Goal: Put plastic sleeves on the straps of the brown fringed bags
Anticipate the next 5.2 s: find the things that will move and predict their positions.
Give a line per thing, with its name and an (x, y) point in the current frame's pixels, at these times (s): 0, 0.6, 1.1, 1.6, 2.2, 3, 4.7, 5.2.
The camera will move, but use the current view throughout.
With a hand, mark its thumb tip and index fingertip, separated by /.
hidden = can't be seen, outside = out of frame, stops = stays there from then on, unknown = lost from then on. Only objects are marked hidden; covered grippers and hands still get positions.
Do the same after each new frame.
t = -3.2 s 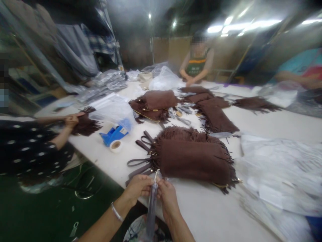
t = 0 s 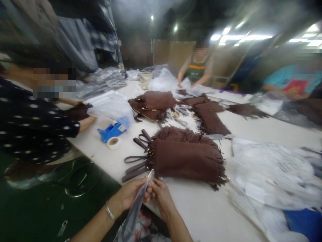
brown fringed bag: (187, 161) (190, 164) (212, 167) outside stops
brown fringed bag: hidden hidden (201, 147) (193, 149) (187, 149) (187, 152) (195, 151) (195, 151)
long clear plastic sleeve: (135, 210) (141, 214) hidden hidden hidden hidden hidden hidden
left hand: (148, 178)/(151, 187) (162, 178)/(160, 180) unknown
right hand: (151, 183)/(149, 184) (187, 176)/(187, 179) (260, 178)/(253, 187) (291, 173)/(284, 168) (204, 163)/(197, 156) (205, 170)/(200, 165) (283, 233)/(273, 226) outside

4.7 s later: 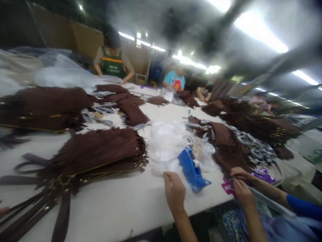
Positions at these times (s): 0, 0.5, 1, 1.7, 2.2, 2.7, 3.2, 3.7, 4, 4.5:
long clear plastic sleeve: (171, 173) (176, 174) (171, 172) (183, 176) (211, 167) (210, 168) (210, 176) (210, 176) (210, 176) hidden
small clear plastic sleeve: hidden hidden hidden hidden (174, 171) (174, 171) (175, 168) (176, 169) (166, 194) (118, 204)
right hand: (168, 175)/(166, 173) (188, 177)/(186, 174) (176, 178)/(177, 179) (188, 189)/(188, 191) (213, 174)/(215, 181) (201, 182)/(202, 181) (178, 178)/(175, 176) (178, 178)/(179, 182) (168, 189)/(168, 195) (124, 197)/(122, 199)

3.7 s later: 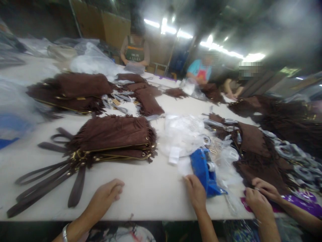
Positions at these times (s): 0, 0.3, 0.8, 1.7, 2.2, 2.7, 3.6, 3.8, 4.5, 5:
small clear plastic sleeve: (185, 168) (171, 191) (122, 187) (56, 219) (40, 225) (75, 194) (65, 189) (63, 187) (74, 178) (82, 173)
left hand: (121, 186)/(124, 188) (154, 195)/(157, 173) (115, 191)/(112, 197) (40, 224)/(47, 230) (29, 221)/(28, 234) (65, 199)/(61, 206) (56, 188)/(57, 194) (54, 185)/(55, 193) (66, 173)/(72, 179) (70, 166)/(74, 174)
right hand: (186, 178)/(187, 182) (173, 187)/(173, 193) (126, 183)/(125, 185) (57, 207)/(66, 213) (62, 184)/(72, 183) (77, 162)/(91, 157) (66, 163)/(78, 164) (70, 164)/(78, 163) (73, 163)/(77, 166) (84, 166)/(88, 169)

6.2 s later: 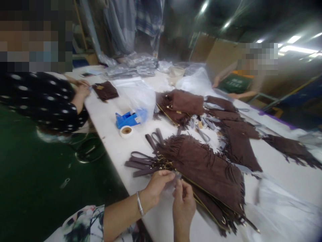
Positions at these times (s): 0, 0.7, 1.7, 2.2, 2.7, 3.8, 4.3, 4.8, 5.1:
small clear plastic sleeve: (174, 182) (171, 187) (173, 185) (171, 186) (169, 188) (170, 191) (170, 191) (170, 190) (171, 187)
left hand: (176, 175)/(175, 178) (175, 178)/(172, 179) (175, 177)/(174, 179) (175, 176)/(173, 179) (173, 175)/(172, 178) (173, 182)/(171, 181) (171, 183)/(170, 182) (172, 182)/(171, 181) (172, 183)/(174, 183)
right hand: (180, 183)/(178, 184) (177, 184)/(176, 184) (179, 182)/(178, 182) (174, 186)/(173, 180) (177, 182)/(176, 179) (176, 187)/(176, 183) (176, 190)/(176, 185) stops

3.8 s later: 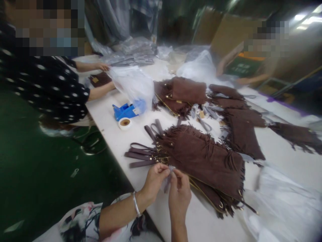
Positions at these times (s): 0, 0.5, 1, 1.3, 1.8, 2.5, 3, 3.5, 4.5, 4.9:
small clear plastic sleeve: (169, 179) (168, 178) (168, 178) (170, 175) (168, 178) (168, 180) (169, 181) (167, 181) (167, 185) (168, 185)
right hand: (175, 175)/(175, 172) (174, 177)/(174, 173) (174, 177)/(174, 173) (173, 177)/(172, 173) (172, 180)/(171, 172) (174, 180)/(172, 173) (174, 182)/(173, 173) (176, 185)/(176, 175) (168, 198)/(170, 189) (168, 198)/(169, 189)

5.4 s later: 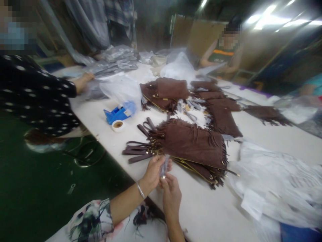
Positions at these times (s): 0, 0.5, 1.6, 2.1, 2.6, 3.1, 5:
right hand: (165, 179)/(165, 175) (165, 179)/(165, 176) (172, 162)/(172, 162) (172, 157)/(171, 158) (170, 158)/(171, 158) (170, 160)/(168, 158) outside

